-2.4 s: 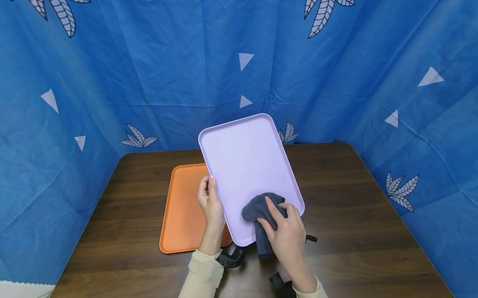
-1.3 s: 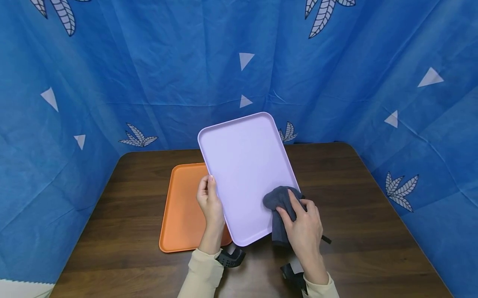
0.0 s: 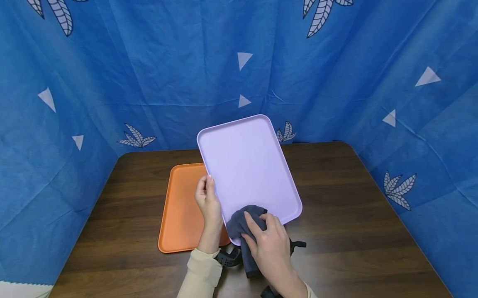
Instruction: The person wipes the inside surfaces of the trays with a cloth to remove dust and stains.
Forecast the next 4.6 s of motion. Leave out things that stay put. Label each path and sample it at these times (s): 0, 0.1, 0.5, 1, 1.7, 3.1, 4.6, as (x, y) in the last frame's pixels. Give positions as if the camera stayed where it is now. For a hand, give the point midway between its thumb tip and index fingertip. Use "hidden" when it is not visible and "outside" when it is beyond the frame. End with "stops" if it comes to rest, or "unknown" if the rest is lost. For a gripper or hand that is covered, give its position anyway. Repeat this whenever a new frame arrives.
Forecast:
lavender plastic tray: (249, 177) (249, 177) (250, 178) (254, 178) (252, 176) (258, 184) (275, 191)
dark gray cloth: (249, 231) (249, 232) (251, 235) (255, 237) (271, 232) (325, 208) (316, 209)
left hand: (211, 176) (211, 176) (212, 176) (214, 177) (213, 178) (222, 178) (246, 181)
right hand: (243, 227) (242, 228) (242, 234) (248, 236) (266, 228) (332, 200) (321, 204)

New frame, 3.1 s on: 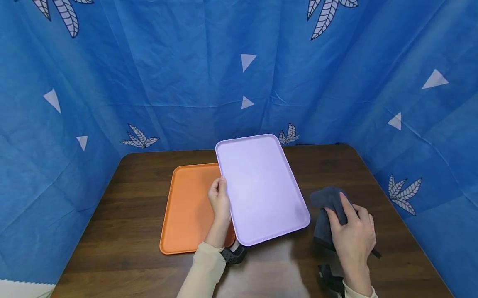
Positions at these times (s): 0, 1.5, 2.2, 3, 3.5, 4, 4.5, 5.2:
lavender plastic tray: (261, 186) (278, 193) stops
dark gray cloth: (329, 212) (319, 213) (317, 215) (316, 216) (314, 216) (307, 214) (299, 209) (282, 199)
left hand: (225, 179) (248, 183) (246, 180) (172, 182) (149, 193) (161, 197) (168, 203) (165, 200)
right hand: (336, 204) (324, 207) (322, 209) (321, 210) (318, 209) (310, 207) (302, 203) (283, 192)

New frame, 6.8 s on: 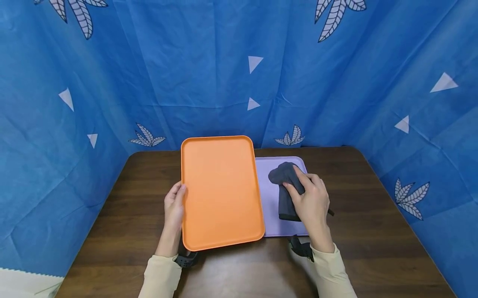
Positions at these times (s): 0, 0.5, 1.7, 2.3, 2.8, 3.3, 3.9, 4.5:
orange plastic tray: (221, 191) (239, 185) (243, 184) (246, 184) (242, 182) (240, 180) (237, 180) (241, 182)
dark gray cloth: (288, 185) (285, 160) (257, 141) (222, 147) (217, 146) (230, 146) (255, 146) (255, 149)
left hand: (184, 183) (199, 176) (205, 176) (207, 176) (203, 175) (200, 175) (197, 173) (202, 174)
right hand: (290, 176) (286, 148) (259, 128) (220, 134) (213, 134) (227, 134) (256, 135) (257, 137)

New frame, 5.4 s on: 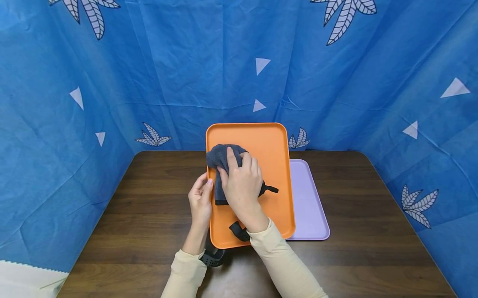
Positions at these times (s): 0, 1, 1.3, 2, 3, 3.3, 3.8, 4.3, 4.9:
dark gray cloth: (227, 168) (238, 166) (256, 164) (264, 167) (230, 177) (230, 177) (234, 178) (256, 178) (265, 177)
right hand: (222, 156) (235, 154) (255, 153) (265, 156) (225, 167) (225, 167) (230, 168) (255, 167) (266, 167)

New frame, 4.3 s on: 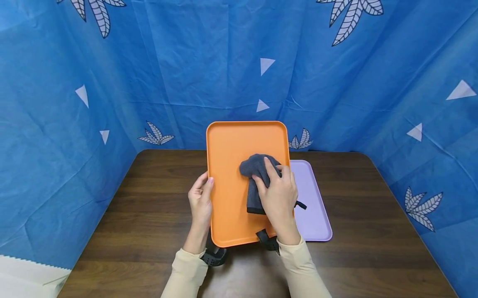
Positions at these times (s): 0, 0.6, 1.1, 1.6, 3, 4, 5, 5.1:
dark gray cloth: (260, 178) (269, 178) (259, 178) (235, 182) (260, 184) (256, 186) (233, 198) (233, 198)
right hand: (259, 167) (270, 167) (258, 168) (232, 172) (259, 173) (256, 176) (226, 190) (226, 190)

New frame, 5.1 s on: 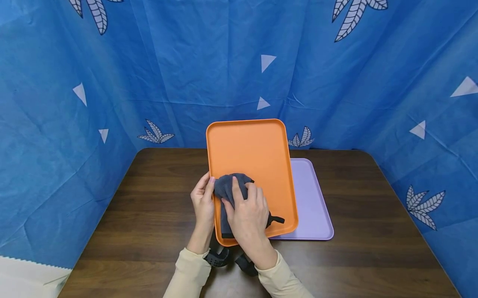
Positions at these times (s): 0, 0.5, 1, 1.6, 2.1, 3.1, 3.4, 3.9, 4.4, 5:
dark gray cloth: (234, 198) (234, 199) (243, 197) (271, 196) (265, 198) (233, 210) (235, 210) (247, 209) (276, 204) (274, 205)
right hand: (226, 190) (226, 189) (240, 186) (274, 185) (266, 187) (225, 202) (228, 202) (242, 201) (275, 194) (274, 196)

